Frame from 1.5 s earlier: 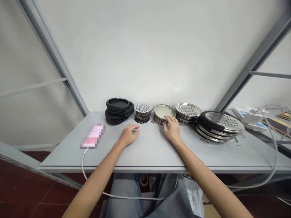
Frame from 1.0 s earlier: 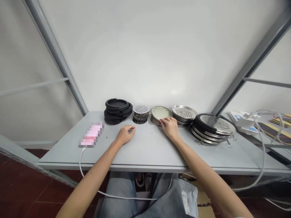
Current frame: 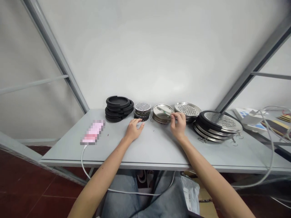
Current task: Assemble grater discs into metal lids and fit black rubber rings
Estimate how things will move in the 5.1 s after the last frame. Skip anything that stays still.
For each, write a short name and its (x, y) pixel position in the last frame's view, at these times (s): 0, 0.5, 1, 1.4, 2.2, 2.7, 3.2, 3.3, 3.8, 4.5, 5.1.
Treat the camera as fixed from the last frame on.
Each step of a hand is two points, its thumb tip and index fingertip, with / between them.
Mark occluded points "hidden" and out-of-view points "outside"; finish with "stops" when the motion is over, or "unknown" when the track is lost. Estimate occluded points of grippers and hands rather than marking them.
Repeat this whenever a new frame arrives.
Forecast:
olive-gold metal lid: (166, 111) (149, 128) (149, 132) stops
perforated steel grater disc: (143, 106) (143, 106) (143, 106) (143, 106) (143, 106) (143, 106) (143, 106) (143, 106) (143, 106) (143, 105) (152, 104)
left hand: (143, 124)/(143, 120) (137, 121)/(142, 121) (141, 130)/(144, 125) (146, 132)/(145, 124) (149, 140)/(145, 123) (142, 125)/(142, 122) (141, 112)/(142, 111) (141, 112)/(142, 111) (139, 111)/(140, 112) (140, 109)/(142, 111) (148, 106)/(151, 105)
right hand: (173, 116)/(170, 114) (154, 133)/(151, 133) (156, 129)/(154, 129) stops

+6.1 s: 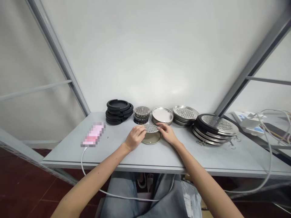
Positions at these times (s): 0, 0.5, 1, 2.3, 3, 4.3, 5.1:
perforated steel grater disc: (150, 128) (153, 128) (152, 132) (152, 127) (152, 128) (149, 136) (149, 135)
left hand: (144, 133)/(148, 133) (145, 136)/(143, 124) (142, 136)/(143, 128) (141, 132)/(141, 128) (144, 139)/(142, 127) (144, 139)/(142, 133) (143, 138)/(143, 131)
right hand: (158, 127)/(156, 125) (161, 126)/(162, 122) (159, 127)/(159, 124) (161, 125)/(161, 122) (160, 127)/(159, 124) (157, 130)/(153, 128) (155, 133)/(154, 131)

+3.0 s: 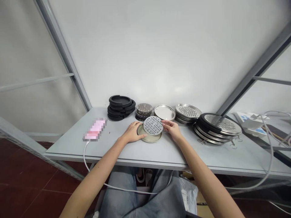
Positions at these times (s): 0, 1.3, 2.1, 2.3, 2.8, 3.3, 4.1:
perforated steel grater disc: (153, 125) (150, 132) stops
left hand: (146, 136)/(144, 124) (145, 136)/(144, 130) stops
right hand: (162, 124)/(161, 122) (159, 127)/(155, 125) (156, 130)/(155, 128) (156, 130)/(154, 127) (159, 128)/(156, 127) (162, 130)/(156, 131) (162, 130)/(156, 130)

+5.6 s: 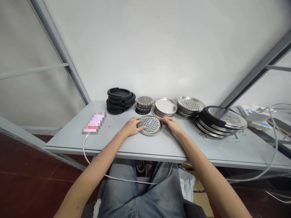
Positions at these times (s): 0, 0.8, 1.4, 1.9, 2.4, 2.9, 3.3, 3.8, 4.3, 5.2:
olive-gold metal lid: (150, 125) (146, 125) (145, 125) (144, 124) (144, 124) (144, 124) (145, 125) (145, 125) (146, 126) (148, 126)
left hand: (146, 127)/(143, 121) (156, 129)/(148, 115) (154, 128)/(149, 115) (154, 127)/(149, 116) (154, 127)/(149, 117) (154, 127)/(149, 117) (154, 128)/(149, 117) (155, 128)/(151, 119) (154, 127)/(152, 121) (146, 118)/(147, 116)
right hand: (161, 119)/(158, 120) (157, 121)/(154, 122) (158, 122)/(155, 120) (155, 124)/(154, 120) (156, 124)/(155, 122) (156, 124)/(155, 123) (156, 124)/(155, 124) (159, 123)/(154, 122) stops

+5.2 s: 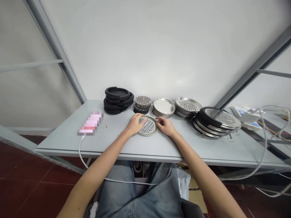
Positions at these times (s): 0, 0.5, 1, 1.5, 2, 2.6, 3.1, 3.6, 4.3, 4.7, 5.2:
olive-gold metal lid: (146, 126) (147, 126) (147, 126) (149, 128) (149, 129) (147, 132) stops
perforated steel grater disc: (146, 125) (147, 126) (147, 126) (149, 127) (149, 129) (147, 132) stops
left hand: (145, 118)/(146, 116) (138, 120)/(140, 118) (141, 125)/(141, 120) (142, 126)/(141, 125) (146, 127)/(146, 123) (146, 128)/(144, 125) stops
right hand: (158, 123)/(155, 120) (157, 124)/(153, 122) (157, 124)/(153, 122) (158, 122)/(155, 121) (158, 124)/(154, 124) (153, 124)/(149, 125) (153, 124)/(149, 124) (152, 125)/(148, 124) (150, 125)/(148, 125) (150, 124)/(148, 126) (150, 124)/(150, 129)

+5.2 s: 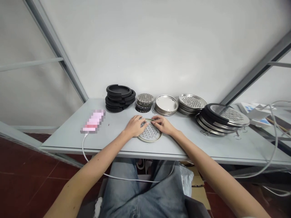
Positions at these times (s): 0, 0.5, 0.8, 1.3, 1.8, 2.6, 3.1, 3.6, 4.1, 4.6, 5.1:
left hand: (148, 124)/(146, 122) (147, 122)/(147, 121) (146, 119)/(146, 119) (144, 119)/(145, 119) (145, 120)/(145, 118) (151, 139)/(150, 117) (147, 133)/(145, 116) (147, 134)/(148, 117) (147, 135)/(148, 117) (148, 138)/(150, 118) (146, 132)/(148, 118)
right hand: (152, 122)/(152, 127) (153, 121)/(152, 126) (156, 118)/(152, 121) (155, 119)/(151, 123) (152, 121)/(152, 126) (155, 118)/(153, 122) (157, 118)/(154, 119) (156, 120)/(155, 122) (158, 123)/(156, 123) (159, 123)/(158, 125) (160, 121)/(159, 124)

